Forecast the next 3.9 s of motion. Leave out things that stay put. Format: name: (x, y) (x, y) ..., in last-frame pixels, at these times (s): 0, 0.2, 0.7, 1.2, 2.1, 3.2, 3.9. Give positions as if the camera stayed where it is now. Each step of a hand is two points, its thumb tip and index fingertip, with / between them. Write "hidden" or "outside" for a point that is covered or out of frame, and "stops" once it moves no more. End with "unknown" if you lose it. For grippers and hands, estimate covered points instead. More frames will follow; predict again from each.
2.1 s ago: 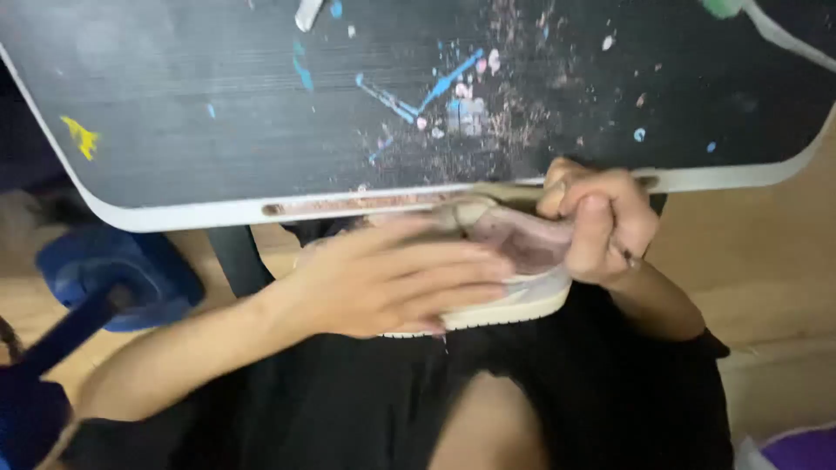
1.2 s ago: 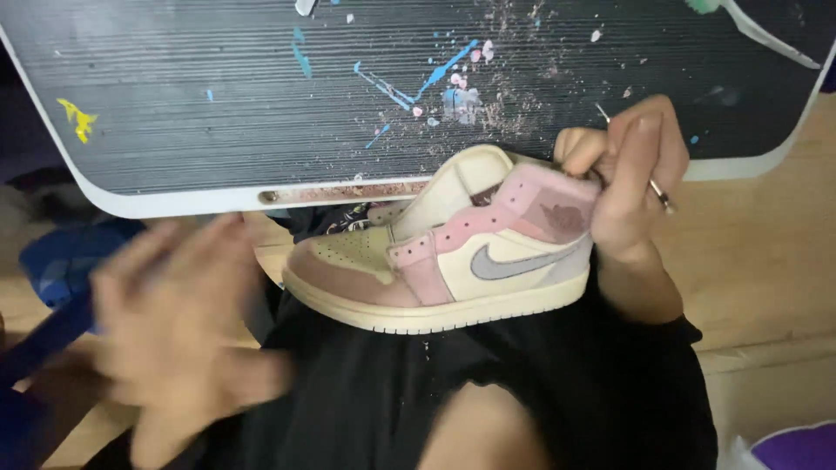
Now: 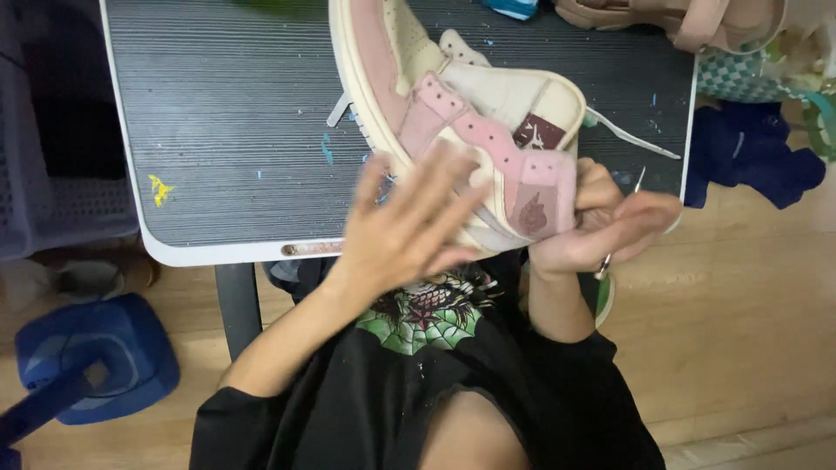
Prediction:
pink and cream high-top sneaker: (457, 131) (435, 150) (425, 135) (428, 121) (422, 195) (433, 191) (454, 233)
small metal precision screwdriver: (618, 232) (611, 235) (605, 207) (593, 206) (576, 161) (554, 163) (566, 171)
left hand: (489, 249)/(487, 181) (393, 178)/(339, 93) (526, 278)/(553, 219) (488, 220)/(497, 168) (379, 177)/(414, 144) (418, 279)/(438, 260) (432, 261)/(449, 244)
right hand: (654, 220)/(629, 195) (646, 231)/(549, 226) (637, 205)/(599, 192) (613, 204)/(509, 224) (601, 109)/(571, 118) (541, 137)/(488, 149) (544, 106)/(492, 103)

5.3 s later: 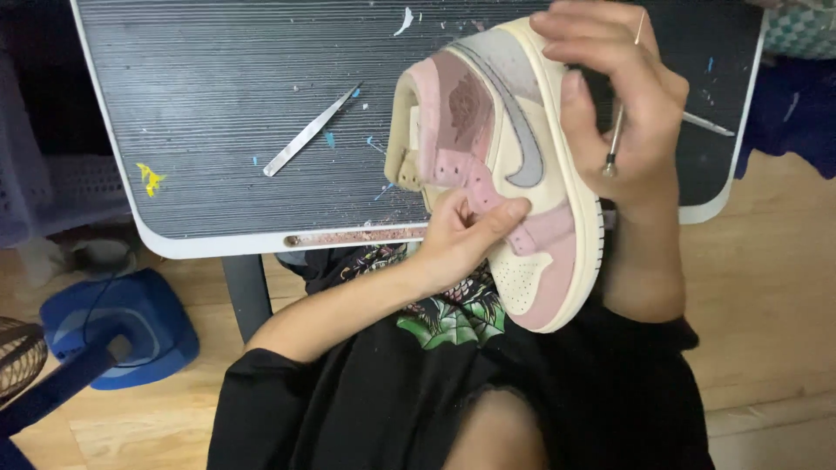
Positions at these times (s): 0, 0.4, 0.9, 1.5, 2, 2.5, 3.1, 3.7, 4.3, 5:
pink and cream high-top sneaker: (509, 170) (494, 165) (493, 182) (495, 196) (500, 195) (500, 194) (500, 193) (495, 185) (482, 169) (480, 170)
small metal precision screwdriver: (622, 111) (564, 183) (546, 230) (526, 233) (507, 232) (494, 237) (500, 235) (492, 210) (483, 201) (508, 200)
left hand: (518, 214)/(504, 246) (489, 191)/(479, 236) (460, 225)/(457, 243) (444, 237)/(438, 268) (458, 247)/(436, 271) (457, 245)/(442, 272) (458, 243)/(435, 270) (457, 239)/(440, 259) (445, 201)/(436, 220) (428, 199)/(445, 214)
right hand: (570, 66)/(551, 55) (548, 140)/(529, 108) (493, 228)/(500, 199) (497, 225)/(514, 220) (482, 234)/(497, 237) (481, 233)/(496, 251) (490, 238)/(506, 244) (465, 208)/(482, 209) (471, 205)/(484, 209) (487, 195)/(504, 198)

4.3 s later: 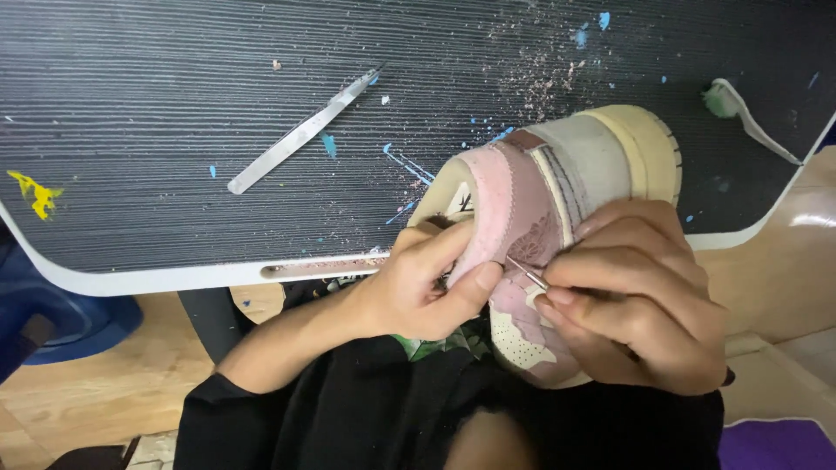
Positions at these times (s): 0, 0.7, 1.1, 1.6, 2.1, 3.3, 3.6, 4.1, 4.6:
small metal precision screwdriver: (562, 295) (603, 305) (650, 316) (646, 300) (642, 307) (546, 315) (543, 317) (556, 313) (557, 313)
left hand: (495, 265)/(472, 275) (477, 269)/(483, 265) (475, 261)/(501, 244) (480, 265)/(493, 259) (493, 264)/(502, 258) (490, 270)/(485, 274) (493, 268)/(472, 281) (491, 266)/(469, 290) (492, 267)/(478, 290)
right hand: (546, 300)/(561, 304) (571, 290)/(594, 298) (605, 282)/(614, 270) (635, 290)/(643, 251) (616, 299)/(644, 266) (543, 306)/(536, 292) (538, 315)/(560, 332) (548, 330)/(570, 325) (548, 323)/(571, 326)

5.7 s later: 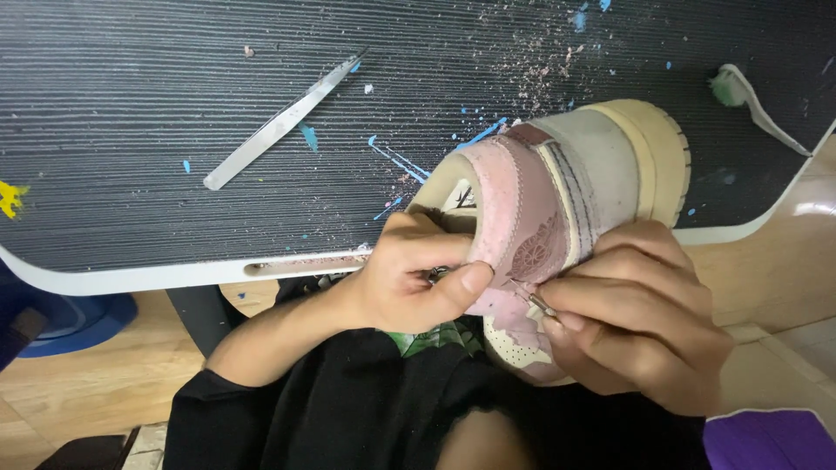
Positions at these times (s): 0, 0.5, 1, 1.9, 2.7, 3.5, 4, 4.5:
small metal precision screwdriver: (553, 315) (552, 312) (551, 313) (538, 322) (549, 316) (540, 316) (537, 323) (534, 322)
left hand: (486, 268)/(473, 287) (484, 264)/(449, 287) (485, 262)/(453, 288) (490, 267)/(469, 290) (487, 267)/(451, 290) (487, 271)/(453, 293) stops
right hand: (546, 326)/(570, 327) (545, 323)/(567, 323) (545, 325)/(570, 327) (534, 332)/(562, 351) (539, 326)/(569, 337) (547, 342)/(570, 350) (541, 349)/(548, 344) (549, 351)/(566, 349)

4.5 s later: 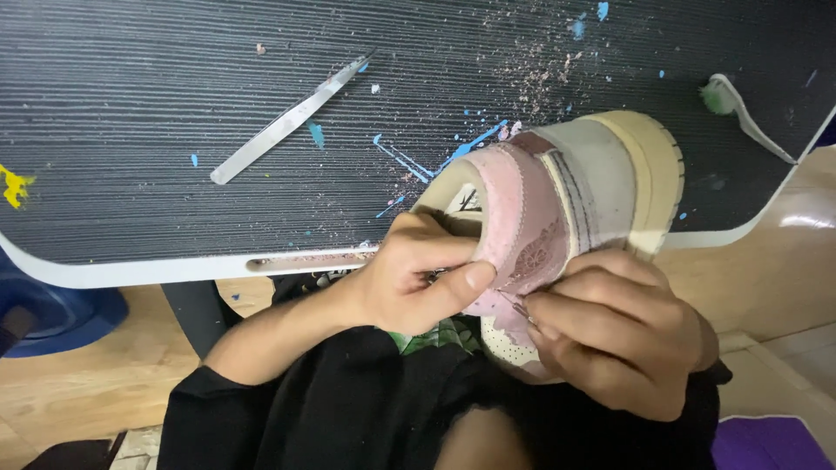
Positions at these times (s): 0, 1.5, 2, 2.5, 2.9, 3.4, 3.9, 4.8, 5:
small metal precision screwdriver: (532, 319) (525, 318) (526, 317) (527, 312) (537, 307) (532, 306) (529, 304) stops
left hand: (491, 266)/(458, 291) (489, 269)/(449, 291) (490, 269)/(448, 289) (483, 267)/(445, 294) (486, 266)/(446, 295) (476, 261)/(438, 292) stops
right hand: (547, 346)/(563, 345) (549, 351)/(558, 348) (548, 351)/(551, 342) (533, 331)/(549, 333) (543, 322)/(561, 327) (543, 331)/(543, 309) (540, 331)/(548, 323) (544, 330)/(535, 298) (537, 328)/(541, 317)

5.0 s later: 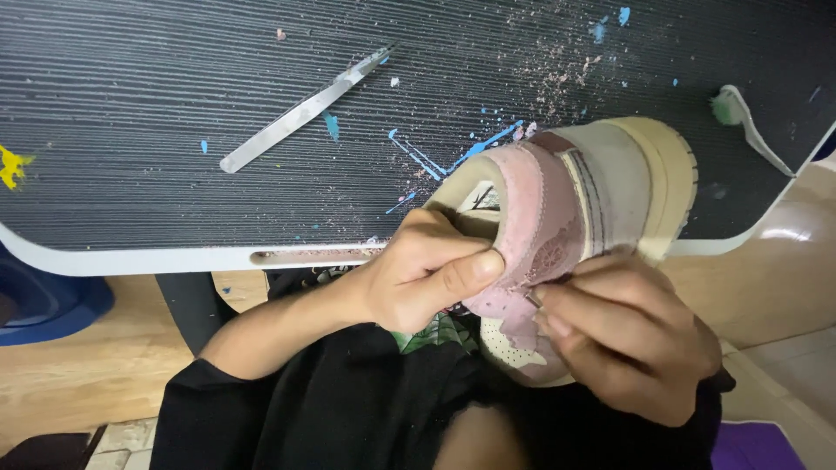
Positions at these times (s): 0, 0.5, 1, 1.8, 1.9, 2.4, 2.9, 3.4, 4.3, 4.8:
right hand: (550, 331)/(555, 319) (545, 326)/(555, 322) (554, 318)/(554, 295) (551, 319)/(548, 296) (550, 323)/(552, 301) (553, 329)/(547, 299) (554, 332)/(545, 305) (554, 332)/(545, 305) (559, 336)/(551, 296) (550, 315)/(555, 297)

